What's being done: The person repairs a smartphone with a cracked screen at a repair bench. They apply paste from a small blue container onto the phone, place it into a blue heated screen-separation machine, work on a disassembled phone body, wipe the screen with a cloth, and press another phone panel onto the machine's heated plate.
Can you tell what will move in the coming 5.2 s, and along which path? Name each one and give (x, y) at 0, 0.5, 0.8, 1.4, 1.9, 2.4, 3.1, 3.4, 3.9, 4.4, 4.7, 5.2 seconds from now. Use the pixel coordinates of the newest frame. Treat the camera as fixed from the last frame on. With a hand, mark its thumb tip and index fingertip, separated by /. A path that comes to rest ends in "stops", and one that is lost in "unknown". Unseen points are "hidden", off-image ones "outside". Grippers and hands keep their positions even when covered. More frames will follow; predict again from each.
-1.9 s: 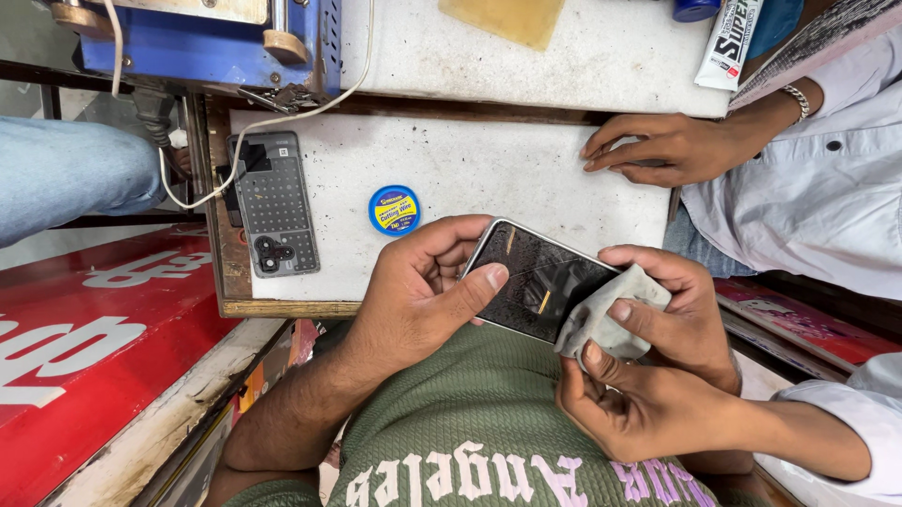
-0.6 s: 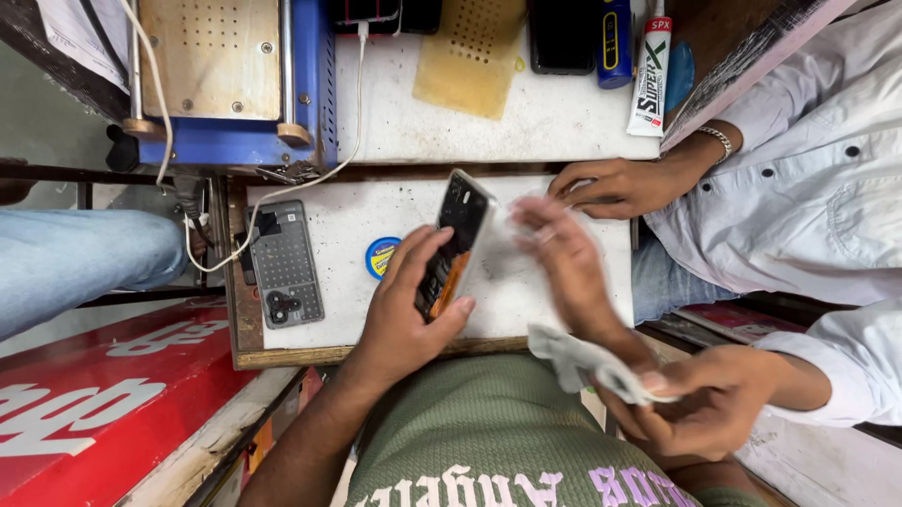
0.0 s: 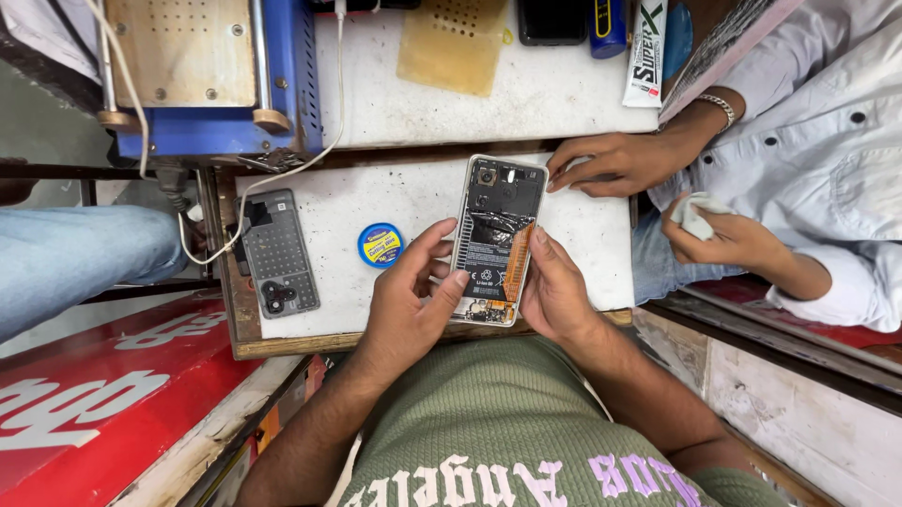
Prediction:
silver phone body frame: (498, 241) (490, 234) (408, 244) (462, 262) (514, 244) (574, 199) (592, 214) (591, 190) (566, 191) (557, 198) (554, 195) (490, 177)
cracked copper-backed screen panel: hidden hidden (410, 244) (462, 262) hidden hidden hidden hidden hidden hidden (568, 218) (554, 213)
left hand: (464, 277)/(451, 223) (501, 296)/(456, 217) (382, 287)/(440, 221) (408, 253)/(482, 251) (454, 271)/(484, 263) (499, 275)/(498, 259) (526, 277)/(521, 265) (533, 295)/(529, 268) (512, 287)/(506, 266) (508, 293)/(497, 266) (497, 283)/(488, 254) (448, 253)/(448, 216)
right hand: (543, 230)/(498, 225) (531, 261)/(486, 235) (594, 270)/(558, 206) (541, 256)/(497, 204) (522, 212)/(518, 198) (660, 212)/(604, 129) (668, 276)/(670, 160) (684, 198)/(662, 123) (648, 172)/(623, 109) (629, 172)/(606, 116) (630, 174)/(604, 115) (610, 169)/(589, 120)

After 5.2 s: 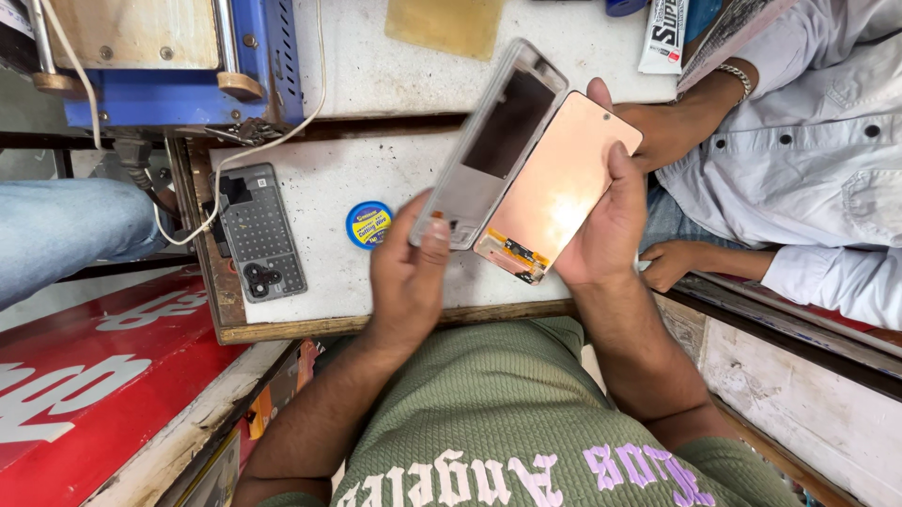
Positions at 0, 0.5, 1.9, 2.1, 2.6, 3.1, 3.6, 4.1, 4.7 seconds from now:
silver phone body frame: (490, 148) (485, 206) hidden hidden hidden hidden hidden hidden hidden
cracked copper-backed screen panel: (558, 187) (626, 215) (454, 193) (463, 192) (467, 194) (460, 197) (463, 203) (471, 202) (456, 200)
left hand: (444, 230)/(445, 190) (446, 239)/(454, 221) (372, 239)/(494, 213) (389, 237)/(506, 202) (390, 245)/(507, 200) (397, 256)/(492, 195) (415, 275)/(485, 189) (441, 281)/(481, 180) (408, 267)/(479, 194)
right hand: (621, 140)/(600, 85) (732, 174)/(684, 120) (553, 271)/(542, 171) (570, 264)/(553, 162) (574, 270)/(560, 161) (569, 262)/(551, 159) (561, 251)/(547, 159) (550, 243)/(537, 159) (541, 253)/(532, 162)

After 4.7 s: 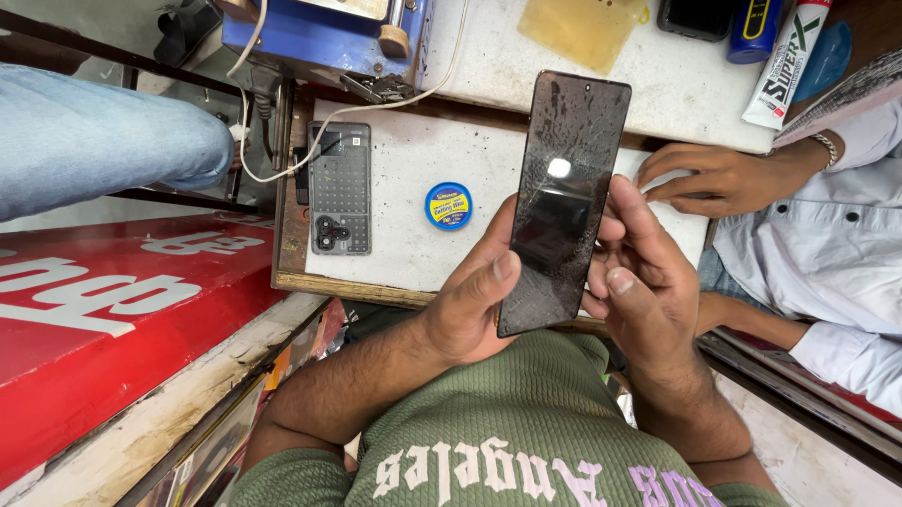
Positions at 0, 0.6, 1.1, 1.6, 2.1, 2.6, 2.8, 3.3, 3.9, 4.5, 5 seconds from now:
silver phone body frame: hidden hidden hidden hidden (580, 226) (593, 217) (603, 225) (662, 244) (708, 261) stops
cracked copper-backed screen panel: (562, 201) (562, 198) (554, 198) (552, 198) (508, 89) outside stops
white charging cable: (316, 139) (316, 139) (316, 139) (316, 139) (316, 139) (316, 139) (316, 139) (316, 139) (316, 139) (242, 231) (516, 374)
left hand: (507, 253)/(573, 202) (489, 233)/(579, 213) (479, 218)/(581, 227) (484, 212)/(580, 218) (490, 184)/(483, 93) outside outside (448, 231)/(434, 177) (390, 195)/(383, 165) (314, 160)/(321, 151) (494, 170)/(512, 139)
right hand: (615, 273)/(620, 185) (622, 284)/(627, 192) (619, 278)/(624, 189) (622, 267)/(622, 188) (514, 265)/(514, 209) (503, 269)/(491, 226) (520, 282)/(507, 241) (571, 262)/(592, 209) (569, 252)/(576, 220) (406, 184)/(385, 136) (535, 297)/(501, 290)

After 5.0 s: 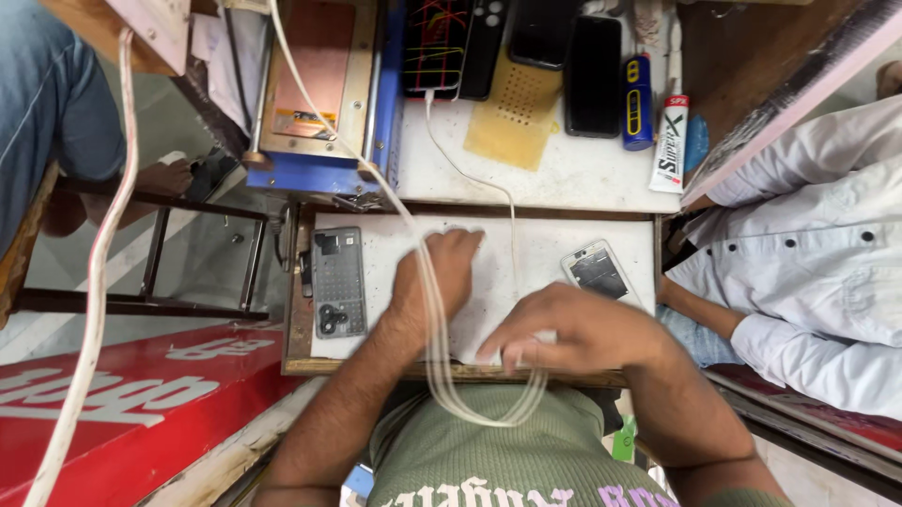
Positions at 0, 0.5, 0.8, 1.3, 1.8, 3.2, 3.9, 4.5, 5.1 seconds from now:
cracked copper-backed screen panel: (313, 77) (313, 77) (313, 77) (290, 109) (268, 170) (576, 78) stops
yellow perforated silicone mat: (516, 113) (521, 102) (516, 110) (361, 54) (332, 79) (318, 77) stops
white charging cable: (486, 420) (290, 419) (290, 419) (290, 419) (290, 419) (311, 350) (511, 89) (443, 125) (487, 49)
left hand: (469, 255)/(479, 229) (508, 155)/(514, 141) (412, 110)/(389, 68) (347, 175)/(287, 120) (294, 233)/(269, 184) (279, 236)/(257, 209) (337, 212)/(349, 196) (310, 205)/(326, 194) (313, 163)/(326, 162)
right hand: (506, 356)/(478, 355) (533, 166)/(530, 120) (528, 112)/(529, 102) (384, 23)/(383, 63) (343, 53)/(378, 43) (420, 317)/(405, 287) (573, 86)/(619, 14) (437, 108)/(419, 45) (468, 44)/(457, 12)

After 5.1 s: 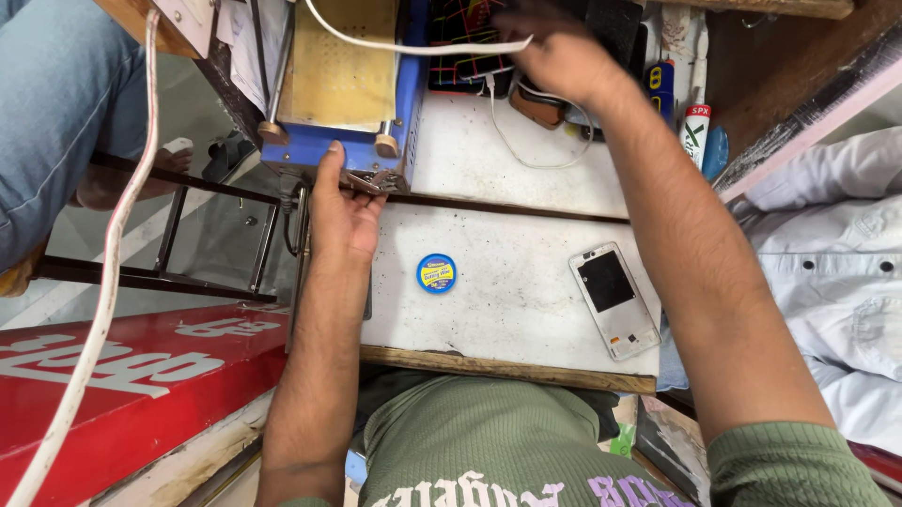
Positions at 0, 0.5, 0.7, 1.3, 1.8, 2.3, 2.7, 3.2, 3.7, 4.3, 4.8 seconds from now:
small round blue container with yellow label: (437, 273) (437, 273) (437, 273) (437, 273) (437, 273) (437, 273) (437, 273) (432, 276) (416, 261) (441, 263) (441, 268)
blue screen-separation machine: (345, 77) (332, 178) (340, 244) (463, 373) (488, 306) (532, 290) (520, 287) stops
yellow perforated silicone mat: (342, 59) (342, 59) (342, 59) (342, 59) (342, 59) (342, 59) (342, 59) (342, 59) (519, 294) (519, 302) (521, 305)
white charging cable: (514, 46) (521, 75) (495, 97) (448, 134) stops
black power cord: hidden hidden hidden hidden (462, 128) (545, 140) (412, 199) stops
left hand: (332, 150)/(345, 150) (294, 284)/(304, 258) (287, 341)/(299, 313) (348, 371)/(361, 335) (464, 192)/(475, 195) (545, 195)/(542, 193) (542, 173)/(543, 173) (440, 294)/(425, 257) (422, 268)/(424, 245) (485, 296)/(450, 251) (486, 303)/(453, 256)
right hand: (495, 40)/(485, 6) (516, 56)/(517, 26) (510, 91)/(516, 38) (576, 256)/(524, 272) (582, 386)/(567, 343) (579, 396)/(589, 335) (574, 389)/(581, 310) (570, 390)/(575, 311) (514, 341)/(530, 292) (532, 345)/(543, 298) (535, 354)/(547, 307)

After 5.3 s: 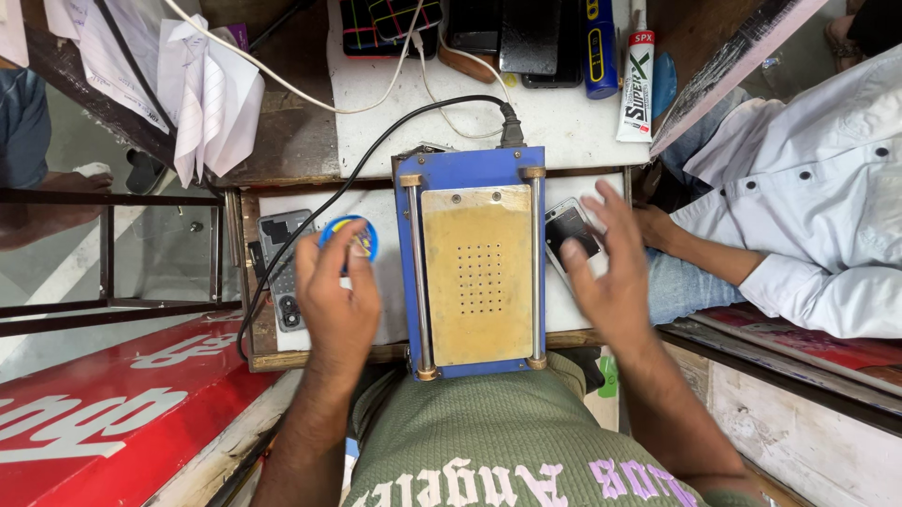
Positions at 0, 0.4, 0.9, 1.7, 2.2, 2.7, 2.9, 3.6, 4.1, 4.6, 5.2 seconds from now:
cracked copper-backed screen panel: (530, 32) (554, 43) (584, 57) (438, 282) (473, 278) stops
small round blue container with yellow label: (348, 244) (364, 240) (359, 239) (359, 239) (359, 239) (359, 239) (359, 239) (367, 254) (378, 334) (388, 317) (388, 316)
left hand: (360, 250)/(363, 227) (368, 249)/(346, 216) (346, 274)/(334, 249) (411, 265)/(398, 220) (459, 254)/(438, 205) (466, 253)/(461, 216) (432, 237)/(424, 201) (366, 262)/(369, 236) (426, 383)/(391, 318) (434, 352)/(397, 299) (440, 362)/(400, 299)
right hand: (568, 246)/(586, 199) (514, 26)/outside (576, 54)/outside (542, 283)/(541, 247) (515, 282)/(514, 245) (497, 292)/(495, 256) (480, 293)/(475, 246) (482, 291)/(482, 259) (490, 288)/(480, 229) (485, 284)/(475, 240) (426, 275)/(461, 270)

